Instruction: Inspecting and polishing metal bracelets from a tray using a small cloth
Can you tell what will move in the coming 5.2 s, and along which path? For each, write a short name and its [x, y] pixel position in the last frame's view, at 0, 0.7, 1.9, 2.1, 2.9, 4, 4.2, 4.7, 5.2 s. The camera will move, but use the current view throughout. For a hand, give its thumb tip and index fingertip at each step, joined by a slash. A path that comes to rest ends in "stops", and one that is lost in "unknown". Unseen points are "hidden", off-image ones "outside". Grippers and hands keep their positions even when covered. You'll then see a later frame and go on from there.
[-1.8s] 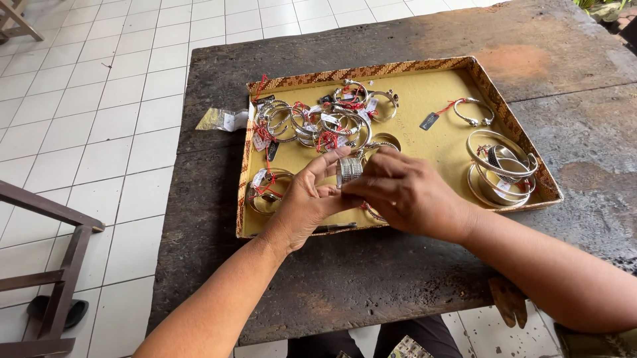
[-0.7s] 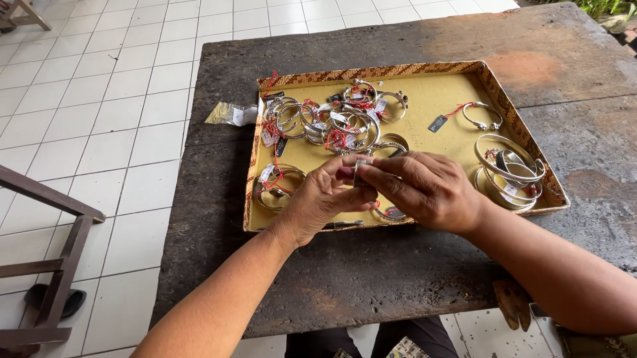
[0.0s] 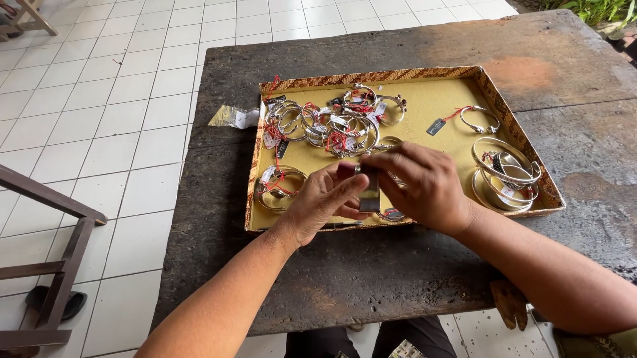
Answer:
wide silver cuff bracelet: [368, 188] [356, 192] [364, 183] [369, 181] [360, 199] [358, 194] [357, 189] [363, 189] [372, 169]
small maroon polishing cloth: [346, 171] [342, 163] [342, 163] [346, 166] [346, 168] [342, 168] [342, 161] [345, 156] [354, 150]
left hand: [368, 178]/[371, 174] [367, 188]/[378, 187] [359, 179]/[368, 182] [360, 181]/[371, 184] [361, 192]/[370, 195] [361, 187]/[359, 191] [359, 184]/[367, 188] [357, 181]/[363, 187] [362, 185]/[373, 163]
right hand: [375, 165]/[365, 162] [369, 164]/[353, 162] [369, 159]/[356, 150] [370, 162]/[359, 152] [367, 178]/[349, 168] [366, 180]/[350, 163] [365, 165]/[359, 153] [367, 162]/[360, 152] [378, 149]/[367, 136]

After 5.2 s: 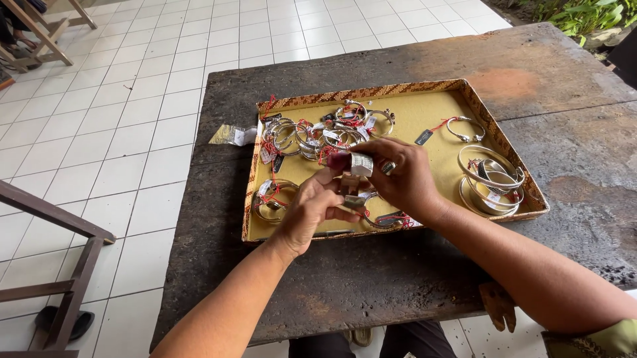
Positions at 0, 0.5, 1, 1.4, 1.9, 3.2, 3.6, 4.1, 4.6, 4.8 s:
wide silver cuff bracelet: [357, 179] [362, 178] [365, 182] [358, 184] [323, 161] [360, 194] [364, 198] [373, 209] [372, 221] [371, 208]
small maroon polishing cloth: [339, 162] [335, 179] [339, 185] [339, 163] [374, 148] [343, 194] [338, 190] [358, 207] [352, 205] [344, 201]
left hand: [347, 194]/[359, 173] [371, 205]/[356, 166] [374, 207]/[358, 165] [362, 194]/[366, 188] [338, 176]/[331, 147] [378, 220]/[371, 181] [389, 231]/[379, 168] [388, 233]/[378, 176] [381, 220]/[393, 214] [387, 242]/[383, 189]
right hand: [362, 160]/[351, 149] [346, 174]/[347, 160] [345, 177]/[350, 159] [355, 167]/[354, 150] [371, 149]/[372, 141] [359, 181]/[372, 175] [357, 172]/[373, 165] [351, 191]/[360, 173] [367, 217]/[376, 190] [366, 193]/[375, 174]

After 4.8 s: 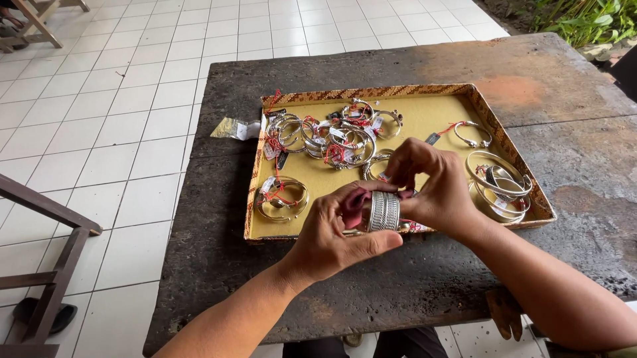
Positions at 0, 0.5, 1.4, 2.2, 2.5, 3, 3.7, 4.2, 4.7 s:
wide silver cuff bracelet: [383, 212] [391, 224] [372, 177] [370, 185] [369, 188] [366, 187] [375, 192] [377, 197] [390, 203]
small maroon polishing cloth: [354, 204] [358, 187] [363, 160] [341, 177] [350, 173] [349, 167] [350, 196] [355, 182] [356, 181]
left hand: [403, 248]/[398, 193] [396, 245]/[410, 205] [372, 194]/[369, 198] [336, 168]/[354, 162] [349, 171]/[357, 185] [389, 211]/[371, 151] [389, 227]/[378, 152] [401, 241]/[382, 165] [379, 210]/[401, 200]
right hand: [377, 196]/[388, 177] [364, 200]/[370, 188] [391, 166]/[379, 155] [353, 178]/[361, 171] [354, 163]/[361, 154] [371, 166]/[368, 158] [359, 180]/[370, 171] [368, 185]/[388, 175] [354, 197]/[357, 187]

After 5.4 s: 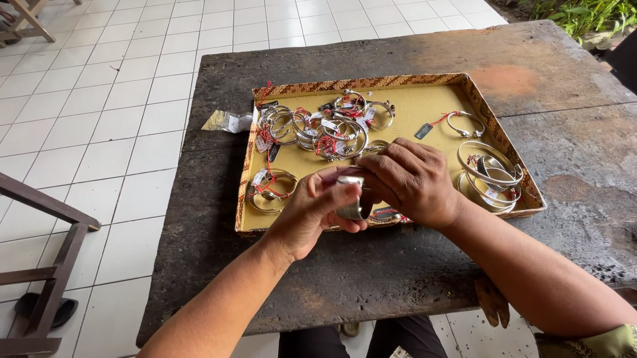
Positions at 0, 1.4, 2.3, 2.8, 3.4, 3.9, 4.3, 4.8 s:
wide silver cuff bracelet: [350, 197] [328, 158] [365, 183] [368, 164] [380, 164] [491, 178] [416, 306] [382, 181]
small maroon polishing cloth: [347, 174] [333, 184] [348, 165] [356, 156] [413, 160] [496, 165] [444, 316] [421, 260]
left hand: [359, 190]/[370, 176] [335, 160]/[335, 156] [363, 184]/[357, 185] [374, 190]/[363, 197] unknown
right hand: [357, 170]/[360, 165] [346, 192]/[343, 194] [366, 155]/[349, 145] [366, 154]/[355, 142] [384, 141]/[371, 125] [496, 169]/[475, 147] [563, 315]/[522, 292] [383, 142]/[372, 130]

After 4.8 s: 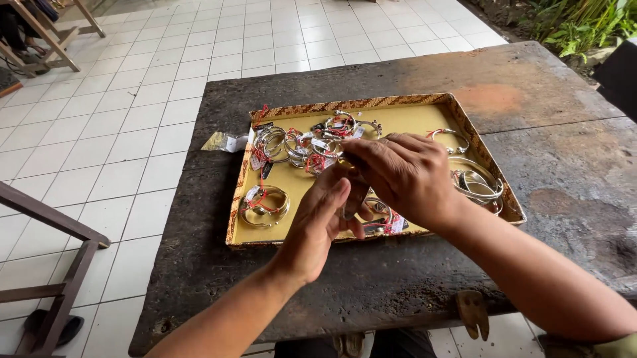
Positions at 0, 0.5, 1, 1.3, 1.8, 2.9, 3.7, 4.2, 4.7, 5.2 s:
wide silver cuff bracelet: [353, 196] [352, 177] [348, 183] [341, 179] [341, 184] [346, 189] [335, 188] [337, 192] [339, 187] [342, 188]
small maroon polishing cloth: [402, 273] [378, 217] [355, 164] [358, 166] [355, 178] [355, 167] [357, 180] [353, 184] [352, 177] [337, 162]
left hand: [348, 184]/[368, 177] [361, 183]/[363, 164] [369, 204]/[356, 166] [366, 210]/[339, 152] [361, 201]/[351, 159] [365, 210]/[343, 153] [370, 207]/[340, 160] [368, 208]/[343, 167] [363, 202]/[343, 164] [370, 210]/[344, 164]
right hand: [353, 160]/[343, 149] [353, 157]/[336, 146] [354, 163]/[347, 154] [358, 167]/[344, 152] [356, 168]/[344, 160] [351, 168]/[340, 155] [353, 174]/[343, 160] [346, 175]/[339, 168] [348, 184]/[343, 170] [353, 170]/[346, 163]

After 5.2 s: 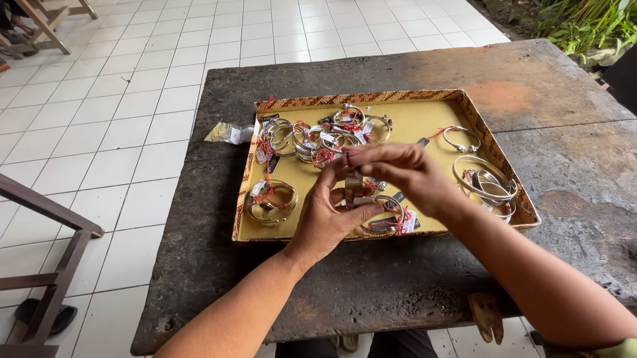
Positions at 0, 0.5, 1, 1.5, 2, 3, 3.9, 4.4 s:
wide silver cuff bracelet: [353, 186] [344, 173] [344, 176] [349, 183] [350, 184] [357, 168] [354, 170] [352, 175]
small maroon polishing cloth: [349, 159] [357, 148] [345, 199] [364, 179] [352, 171] [367, 148] [372, 165] [375, 175]
left hand: [383, 210]/[355, 161] [374, 194]/[342, 156] [375, 207]/[346, 153] [375, 207]/[352, 159] [373, 202]/[356, 162] [363, 189]/[354, 180] [354, 173]/[371, 168] [354, 183]/[362, 192]
right hand: [365, 168]/[359, 160] [370, 158]/[360, 146] [348, 192]/[341, 192] [365, 181]/[357, 177] [360, 171]/[350, 161] [377, 154]/[366, 145] [353, 180]/[347, 175] [367, 186]/[366, 179]

